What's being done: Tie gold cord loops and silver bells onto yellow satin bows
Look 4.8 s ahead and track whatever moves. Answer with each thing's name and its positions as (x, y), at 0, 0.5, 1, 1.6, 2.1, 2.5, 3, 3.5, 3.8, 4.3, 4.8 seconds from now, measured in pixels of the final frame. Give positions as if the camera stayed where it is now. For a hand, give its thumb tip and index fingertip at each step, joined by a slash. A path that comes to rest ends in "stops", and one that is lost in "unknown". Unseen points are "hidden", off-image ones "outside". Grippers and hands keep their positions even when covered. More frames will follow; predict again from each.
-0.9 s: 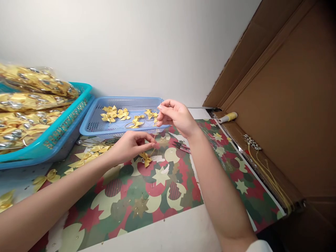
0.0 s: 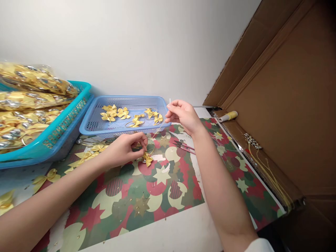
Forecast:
gold thread with needle: (159, 130) (165, 139) (149, 146) (145, 156) (146, 151) (150, 148) (152, 145) stops
left hand: (144, 150)/(144, 148) (146, 152)/(146, 147) (146, 152)/(146, 147) (147, 159)/(141, 156) (145, 155)/(141, 153) (146, 155)/(141, 154) (147, 156)/(141, 155) (147, 155)/(140, 155) (147, 155)/(140, 155) (147, 156)/(141, 155) (149, 156)/(142, 153)
right hand: (166, 106)/(169, 108) (185, 115)/(187, 117) (155, 153)/(151, 152) (151, 159)/(152, 162) (152, 148)/(151, 152) (155, 141)/(154, 147) (160, 135)/(159, 141) (163, 134)/(163, 138) (165, 133)/(164, 137) (166, 134)/(165, 138) (162, 134)/(160, 140)

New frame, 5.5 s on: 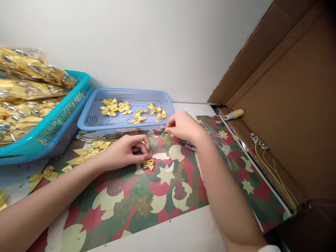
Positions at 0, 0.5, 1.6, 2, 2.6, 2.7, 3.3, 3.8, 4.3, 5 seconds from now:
yellow satin bow with bell and loop: (149, 164) (150, 162) (154, 169) (158, 173) (129, 146) (134, 156) (144, 163) (144, 169) stops
gold thread with needle: (157, 142) (159, 141) (175, 200) (168, 203) (147, 187) (147, 187) (146, 183) (150, 189) (151, 190) (156, 201)
left hand: (150, 157)/(146, 152) (149, 157)/(144, 155) (146, 165)/(138, 176) (162, 167)/(149, 173) (123, 144)/(123, 157) (126, 153)/(127, 162) (140, 169)/(141, 172) (137, 169)/(127, 186) (138, 168)/(131, 185) (138, 166)/(128, 189)
right hand: (169, 130)/(167, 135) (172, 128)/(169, 132) (188, 224)/(184, 228) (173, 248)/(172, 240) (166, 168)/(165, 167) (142, 170)/(144, 175) (149, 165)/(147, 172) (154, 169)/(153, 178) (154, 168)/(150, 162) (158, 165)/(153, 176)

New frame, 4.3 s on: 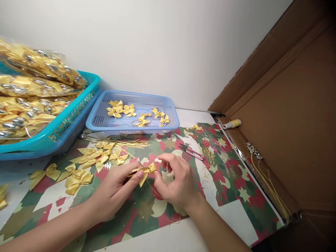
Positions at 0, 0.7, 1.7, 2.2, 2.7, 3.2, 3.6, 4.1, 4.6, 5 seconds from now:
yellow satin bow with bell and loop: (147, 171) (147, 172) (145, 172) (147, 167) (149, 166) (146, 162) stops
pink thread snips: (192, 152) (192, 152) (192, 152) (191, 151) (186, 143) (159, 170) (159, 170) (159, 171) (161, 172) (161, 173)
gold thread with needle: (155, 193) (160, 204) (160, 198) (163, 198) (158, 197) (156, 192) stops
left hand: (143, 170)/(135, 187) (144, 169)/(132, 190) (144, 166)/(134, 182) (144, 165)/(145, 165) (149, 168)/(151, 163) (145, 165)/(148, 159) (145, 166)/(149, 157) (147, 166)/(150, 157) (146, 168)/(149, 161) (146, 166)/(149, 160)
right hand: (159, 171)/(155, 165) (163, 168)/(157, 179) (153, 166)/(157, 180) (186, 154)/(190, 151) (189, 149)/(187, 151) (161, 171)/(161, 176) (160, 171)/(160, 176) (160, 172)/(160, 176) stops

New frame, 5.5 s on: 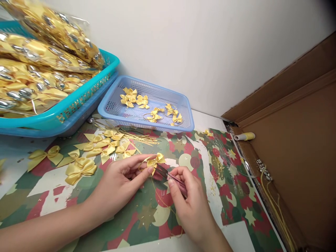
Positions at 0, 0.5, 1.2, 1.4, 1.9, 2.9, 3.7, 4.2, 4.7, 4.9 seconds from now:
yellow satin bow with bell and loop: (155, 162) (155, 162) (154, 165) (154, 165) (154, 165) (159, 184) (159, 180) (157, 178) (157, 178) (155, 176)
pink thread snips: (170, 177) (169, 176) (168, 178) (169, 178) (170, 175) (184, 181) (180, 181) (171, 181) (172, 183) (175, 180)
gold thread with needle: (163, 200) (162, 200) (161, 200) (162, 200) (162, 200) (169, 206) (172, 208) (165, 205) stops
left hand: (154, 167)/(156, 159) (155, 168)/(157, 158) (150, 172)/(154, 162) (150, 172)/(152, 163) (152, 172)/(152, 163) (156, 180)/(152, 183) (151, 186)/(156, 191) (145, 186)/(156, 190) (146, 186)/(156, 191) (150, 181)/(153, 178)
right hand: (169, 178)/(168, 182) (168, 178)/(168, 181) (169, 181)/(166, 183) (169, 179)/(167, 182) (172, 176)/(169, 180) (172, 172)/(173, 192) (177, 183)/(172, 191) (169, 183)/(171, 191) (170, 181)/(170, 190) (173, 178)/(172, 187)

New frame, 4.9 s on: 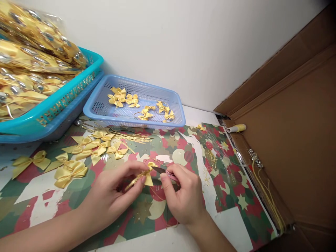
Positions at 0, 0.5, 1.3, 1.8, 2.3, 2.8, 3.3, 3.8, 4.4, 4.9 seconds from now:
yellow satin bow with bell and loop: (148, 172) (146, 165) (146, 167) (146, 168) (147, 168) (146, 169) (146, 169) (148, 169) (151, 178) (154, 174)
pink thread snips: (167, 174) (163, 178) (164, 174) (165, 176) (166, 176) (163, 177) (162, 177) (176, 168) (186, 167) (187, 165)
gold thread with needle: (158, 199) (158, 197) (157, 198) (157, 198) (158, 199) (158, 199) (157, 198) (160, 199) (167, 204) (169, 203)
left hand: (143, 178)/(146, 175) (145, 171)/(142, 168) (146, 173)/(141, 170) (146, 176)/(150, 165) (143, 175)/(150, 158) (143, 176)/(151, 158) (143, 174)/(150, 160) (143, 176)/(149, 162) (145, 173)/(142, 179) (152, 180)/(148, 169)
right hand: (166, 173)/(166, 182) (157, 178)/(160, 178) (160, 175)/(161, 175) (161, 176)/(163, 178) (162, 177)/(163, 179) (160, 178)/(160, 176) (160, 177)/(161, 179) (171, 170)/(177, 179) (160, 172)/(178, 177) (163, 168)/(179, 176)

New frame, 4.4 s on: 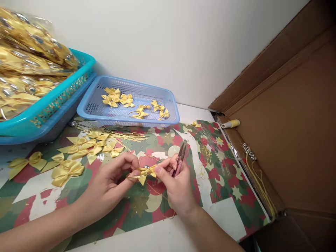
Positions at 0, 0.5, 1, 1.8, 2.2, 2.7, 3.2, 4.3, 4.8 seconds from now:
yellow satin bow with bell and loop: (146, 173) (149, 169) (146, 171) (147, 178) (145, 188) (144, 195) (144, 194) (148, 171) (149, 179)
pink thread snips: (180, 161) (180, 160) (178, 160) (166, 173) (163, 184) (158, 188) (159, 188) (192, 159) (183, 159)
gold thread with needle: (161, 196) (161, 194) (158, 192) (162, 196) (170, 211) (170, 212) (171, 213) (161, 196) (161, 196)
left hand: (141, 169)/(137, 174) (146, 174)/(143, 165) (145, 168)/(143, 166) (135, 177)/(141, 181) (143, 174)/(143, 181) (143, 179)/(142, 188) (143, 179)/(142, 186) (147, 167)/(143, 169) (153, 167)/(141, 176)
right hand: (155, 167)/(172, 171) (157, 163)/(173, 171) (154, 165)/(171, 171) (158, 179)/(171, 181) (155, 194)/(172, 192) (151, 198)/(174, 196) (151, 192)/(174, 195) (172, 164)/(182, 167) (164, 167)/(175, 169)

